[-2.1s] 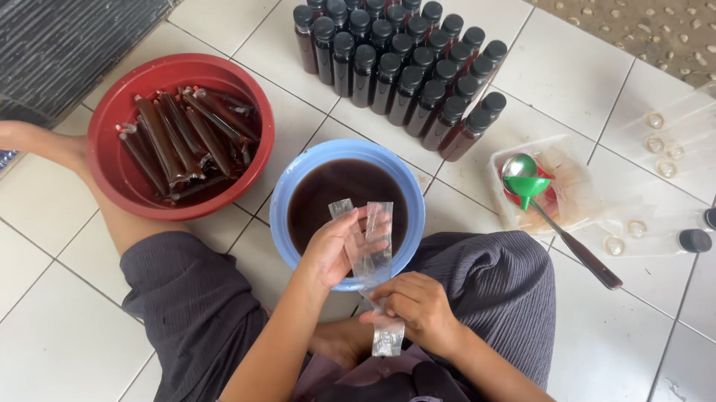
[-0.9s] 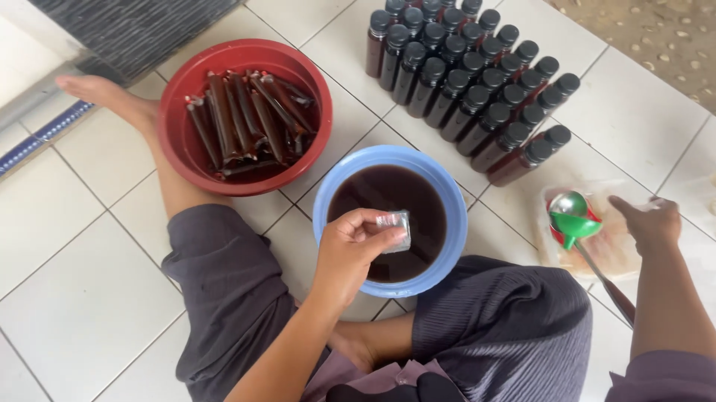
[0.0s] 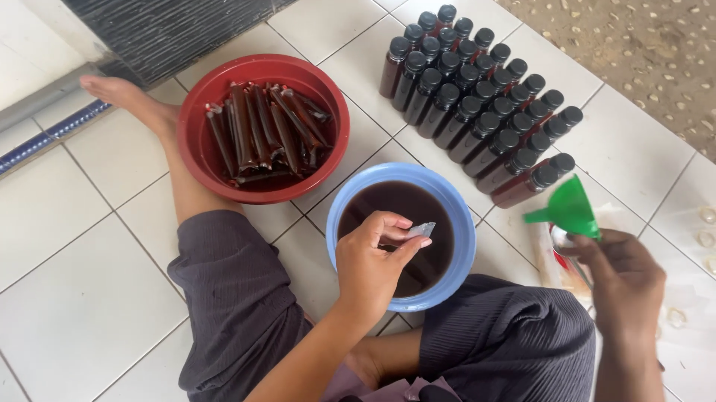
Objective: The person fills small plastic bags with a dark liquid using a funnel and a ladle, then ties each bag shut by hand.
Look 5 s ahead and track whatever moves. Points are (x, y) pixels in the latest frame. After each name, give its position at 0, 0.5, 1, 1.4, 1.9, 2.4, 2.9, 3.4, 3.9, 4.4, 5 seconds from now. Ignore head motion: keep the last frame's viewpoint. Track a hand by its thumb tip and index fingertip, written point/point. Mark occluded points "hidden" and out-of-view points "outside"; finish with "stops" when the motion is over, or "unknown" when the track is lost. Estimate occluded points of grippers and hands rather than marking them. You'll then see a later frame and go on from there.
green plastic funnel: (567, 209) (472, 223) (470, 230) (480, 225) (468, 229) (439, 224) (391, 223) (392, 231) (392, 214) (373, 219) (368, 216)
metal ladle with brown handle: (571, 255) (571, 255) (571, 255) (571, 255) (571, 255) (571, 255) (571, 255) (664, 307) (525, 249) (433, 252) (461, 261)
narrow plastic tube bag: (414, 233) (412, 243) (418, 240) (416, 248) (405, 250) hidden hidden hidden hidden hidden hidden
left hand: (427, 240)/(407, 229) (426, 250)/(404, 239) (428, 251)/(418, 240) (428, 246)/(426, 241) (429, 251)/(430, 239) (424, 245)/(420, 232) (370, 252)/(381, 244) (363, 256)/(381, 246) (363, 243)/(378, 236) (366, 230)/(363, 229) (365, 226)/(364, 223)
right hand: (579, 237)/(584, 237) (492, 264)/(499, 253) (484, 267)/(491, 258) (491, 263)/(498, 256) (481, 266)/(487, 261) (449, 260)/(458, 258) (603, 343)/(644, 330) outside (572, 271)/(596, 260) (450, 261)/(452, 244) (494, 278)/(485, 268)

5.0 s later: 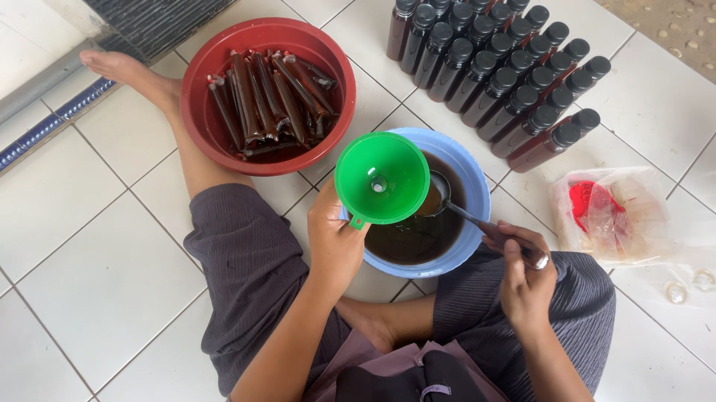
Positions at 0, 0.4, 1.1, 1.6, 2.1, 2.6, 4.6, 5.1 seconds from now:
green plastic funnel: (381, 179) (388, 171) (416, 156) (421, 154) (422, 148) (416, 131) (422, 150) (424, 150)
metal ladle with brown handle: (479, 222) (545, 231) (658, 186) outside (623, 248) (599, 212) (680, 176) outside
narrow plastic tube bag: hidden hidden (382, 193) (399, 194) (401, 197) (395, 188) hidden (400, 194)
left hand: (379, 189)/(377, 186) (374, 202)/(380, 193) (401, 185)/(405, 178) (417, 171)/(415, 167) (414, 167)/(412, 171) (401, 162)/(401, 164) (411, 172)/(413, 165) (413, 167)/(416, 162)
right hand: (513, 240)/(503, 231) (617, 245)/(582, 236) outside outside (647, 367)/(624, 325) (596, 317)/(595, 281) outside outside

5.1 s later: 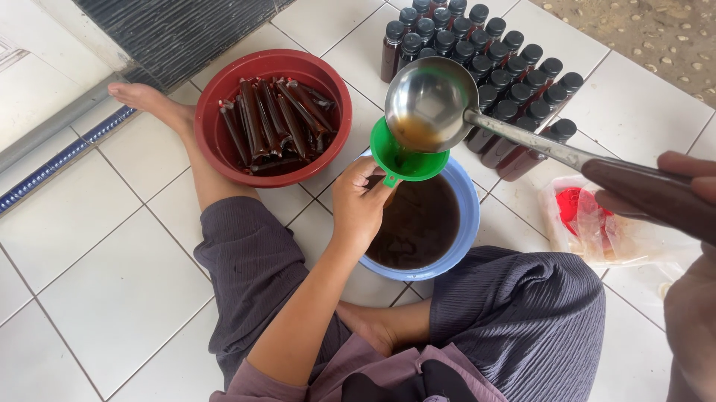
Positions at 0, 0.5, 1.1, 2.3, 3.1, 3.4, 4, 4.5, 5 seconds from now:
green plastic funnel: (408, 157) (405, 152) (394, 141) (396, 146) (400, 147) (402, 144) (400, 143) (397, 139) (402, 155)
metal ladle with brown handle: (565, 155) (534, 180) (533, 183) (564, 166) (560, 142) (559, 143) (530, 175) (690, 184) (613, 261)
left hand: (399, 174)/(402, 169) (393, 173)/(398, 173) (385, 172)/(386, 166) (387, 176)/(390, 168) (393, 169)/(395, 170) (391, 170)/(395, 167) (389, 168)/(394, 168) (391, 168)/(384, 169) (388, 184)/(387, 184)
right hand: outside/(689, 179) (637, 322)/(615, 244) (575, 264)/(577, 244) (698, 196)/(663, 175) outside/(689, 150) outside/(683, 177) (623, 316)/(605, 253) outside (672, 293)/(641, 297)

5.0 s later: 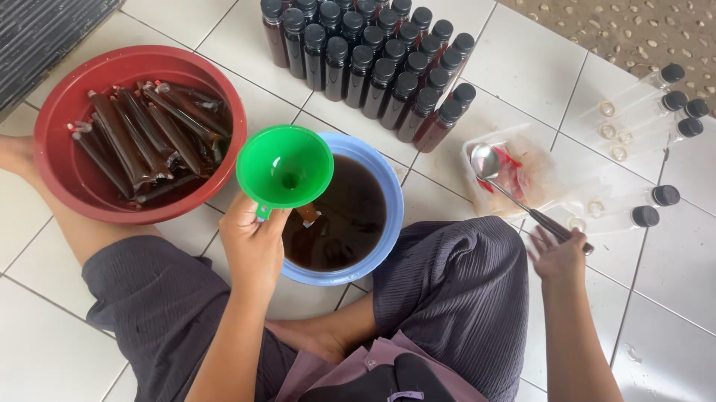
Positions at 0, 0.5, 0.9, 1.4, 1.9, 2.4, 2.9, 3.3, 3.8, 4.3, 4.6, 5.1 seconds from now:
green plastic funnel: (284, 168) (302, 167) (329, 156) (505, 173) (492, 185) stops
narrow plastic tube bag: (307, 213) (294, 227) (303, 223) (317, 220) (310, 219) (294, 212) (308, 217) (307, 249) (317, 244) (303, 229) (315, 234) (327, 223)
left hand: (287, 195)/(286, 195) (305, 198)/(296, 194) (309, 201)/(306, 199) (315, 205)/(313, 201) (313, 204)/(309, 195) (304, 217)/(301, 196) (293, 176)/(311, 184) (279, 172)/(297, 191) (264, 168)/(278, 188) (252, 174)/(270, 185) (254, 174)/(268, 187) (284, 175)/(299, 182)
right hand: (575, 226)/(553, 235) (348, 210)/(345, 158) (354, 184)/(360, 174) (507, 177)/(517, 168) (319, 213)/(320, 196) (298, 206)/(295, 204) (301, 248)/(318, 223) (315, 262)/(316, 265) (338, 258)/(325, 267) (325, 274)/(335, 235) (355, 247)/(336, 241) (453, 182)/(453, 181)

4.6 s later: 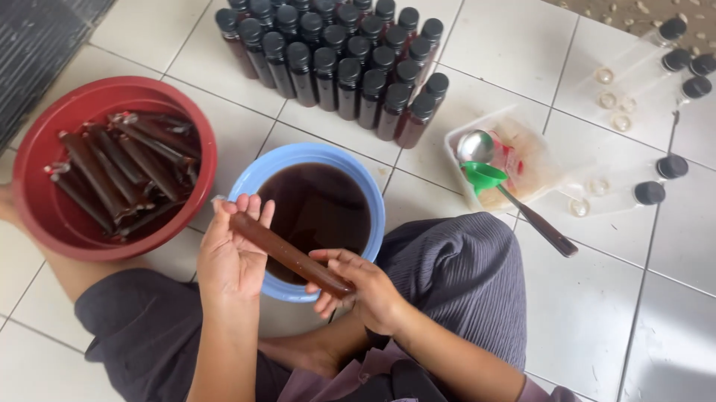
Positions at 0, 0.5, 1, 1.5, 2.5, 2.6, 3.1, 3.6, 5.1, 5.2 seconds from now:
narrow plastic tube bag: (286, 255) (296, 243) (283, 251) (284, 254) (152, 304) (141, 294) (346, 252) (233, 291) (238, 271) (348, 183)
red rubber band: hidden hidden (506, 148) (508, 122) (212, 299) (189, 293) (192, 281) (238, 194) hidden (277, 232)
left hand: (216, 202)/(231, 213) (246, 199)/(262, 204) (234, 213)/(256, 212) (252, 217)/(266, 213) (161, 297)/(182, 294) (130, 278)/(154, 281) (127, 258)/(171, 251) (187, 166)/(214, 179) (237, 194)/(256, 210) (247, 197)/(267, 213)
right hand: (328, 264)/(314, 257) (436, 179)/(437, 177) (511, 159)/(512, 164) (514, 132)/(512, 129) (253, 285)/(244, 294) (229, 276)/(224, 290) (219, 239)/(239, 258) (306, 184)/(321, 199) (325, 204)/(343, 209) (301, 232)/(316, 241)

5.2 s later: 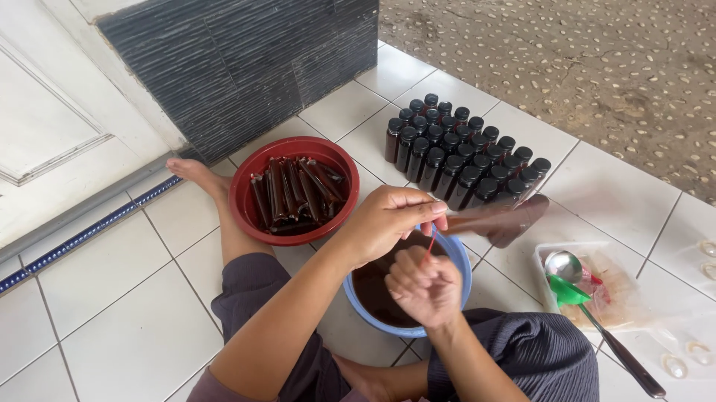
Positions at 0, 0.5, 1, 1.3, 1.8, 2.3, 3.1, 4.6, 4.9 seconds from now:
narrow plastic tube bag: (503, 218) (396, 262) (479, 178) (416, 248) (404, 271) (392, 287) (410, 304) (395, 299) (399, 296)
red rubber band: (431, 243) (437, 228) (446, 217) (420, 222) (403, 245) (403, 256) (402, 274) (401, 290) (402, 289)
left hand: (441, 208)/(444, 223) (442, 213)/(445, 224) (441, 201)/(447, 215) (420, 202)/(429, 212) (392, 233)/(405, 237) (379, 243)/(391, 250) (392, 260)/(404, 271) (397, 293)/(398, 300) (395, 288)/(397, 296)
right hand: (436, 255)/(441, 267) (471, 223)/(471, 236) (461, 237)/(465, 249) (453, 244)/(450, 255) (445, 241)/(433, 234) (389, 263)/(380, 263) (423, 273)/(424, 277) (409, 300)/(406, 299) (414, 291)/(411, 289)

